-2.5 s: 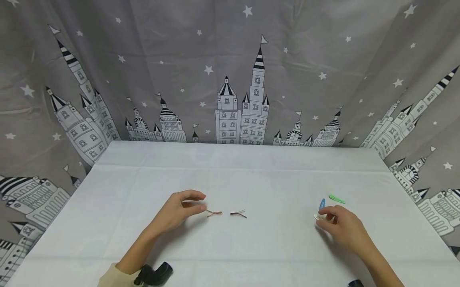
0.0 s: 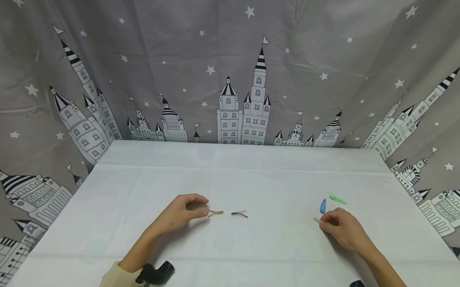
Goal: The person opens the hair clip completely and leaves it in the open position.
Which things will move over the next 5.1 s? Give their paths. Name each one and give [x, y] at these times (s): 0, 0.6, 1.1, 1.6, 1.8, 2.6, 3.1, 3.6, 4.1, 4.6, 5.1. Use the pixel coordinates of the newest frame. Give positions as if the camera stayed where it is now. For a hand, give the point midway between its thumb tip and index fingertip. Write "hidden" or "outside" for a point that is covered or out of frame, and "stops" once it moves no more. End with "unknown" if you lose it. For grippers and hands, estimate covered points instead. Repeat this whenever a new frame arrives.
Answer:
white snap hair clip: [320, 222] [311, 222] [289, 225] [268, 227] [260, 227] [239, 231] [241, 229] [238, 228] [238, 226] stops
left hand: [200, 206] [200, 206] [203, 206] [211, 211] [216, 213] [229, 233] [226, 229] [226, 229] [226, 227] stops
right hand: [310, 224] [302, 224] [280, 227] [258, 229] [250, 230] [231, 234] [236, 232] [234, 231] [234, 228] stops

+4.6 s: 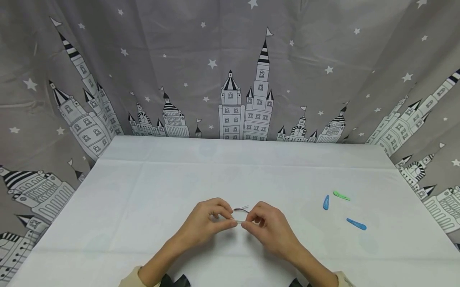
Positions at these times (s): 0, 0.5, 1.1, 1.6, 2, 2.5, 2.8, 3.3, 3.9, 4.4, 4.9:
white snap hair clip: [239, 222] [239, 219] [240, 222] [237, 221] [233, 221] [225, 220] [220, 221] [219, 221] stops
left hand: [227, 223] [226, 222] [225, 223] [223, 220] [219, 220] [208, 212] [201, 208] [200, 205] stops
right hand: [236, 225] [235, 223] [234, 225] [232, 225] [230, 225] [223, 224] [217, 225] stops

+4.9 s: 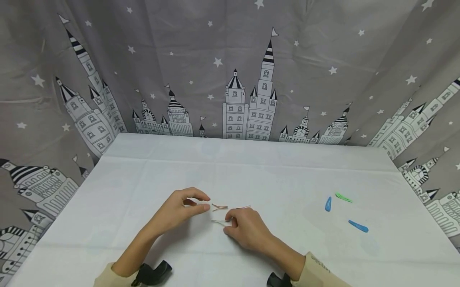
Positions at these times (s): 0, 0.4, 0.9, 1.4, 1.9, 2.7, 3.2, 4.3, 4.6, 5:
right hand: [218, 225] [218, 225] [218, 224] [218, 224] [222, 221] [267, 222] [296, 225] [356, 225] stops

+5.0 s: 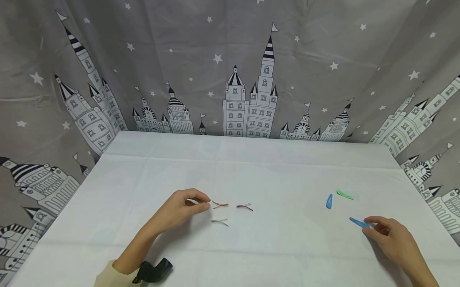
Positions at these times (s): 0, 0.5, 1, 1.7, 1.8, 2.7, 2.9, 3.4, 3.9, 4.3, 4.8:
blue snap hair clip: [359, 223] [360, 223] [361, 226] [358, 226] [359, 225] [353, 220] [344, 216] [309, 208] [275, 214] [250, 219] [241, 225]
left hand: [202, 204] [202, 205] [202, 205] [202, 206] [203, 206] [204, 207] [205, 207] [207, 210] [212, 213] [220, 220] [223, 222]
right hand: [355, 224] [356, 224] [356, 226] [355, 227] [354, 228] [347, 221] [338, 217] [304, 211] [269, 216] [246, 221] [237, 226]

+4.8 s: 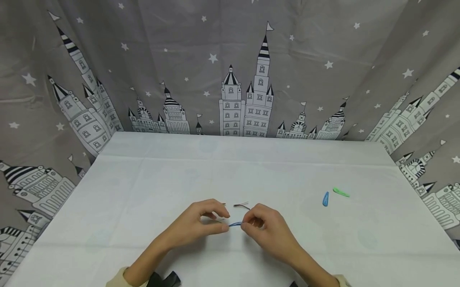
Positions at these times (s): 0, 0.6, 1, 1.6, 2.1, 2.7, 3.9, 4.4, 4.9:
left hand: [220, 221] [222, 227] [222, 229] [223, 231] [223, 233] [223, 233] [224, 229] [225, 230] [222, 224]
right hand: [234, 225] [229, 226] [227, 228] [227, 231] [228, 233] [228, 232] [231, 229] [232, 229] [236, 227]

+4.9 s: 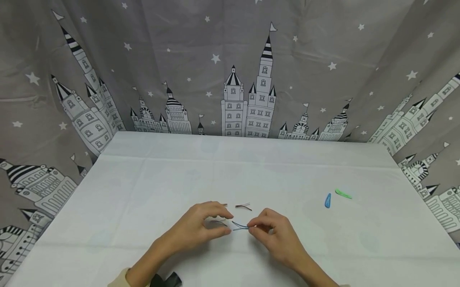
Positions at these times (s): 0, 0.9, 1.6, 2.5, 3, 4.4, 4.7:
left hand: [224, 225] [213, 212] [213, 211] [209, 208] stops
right hand: [238, 228] [244, 224] stops

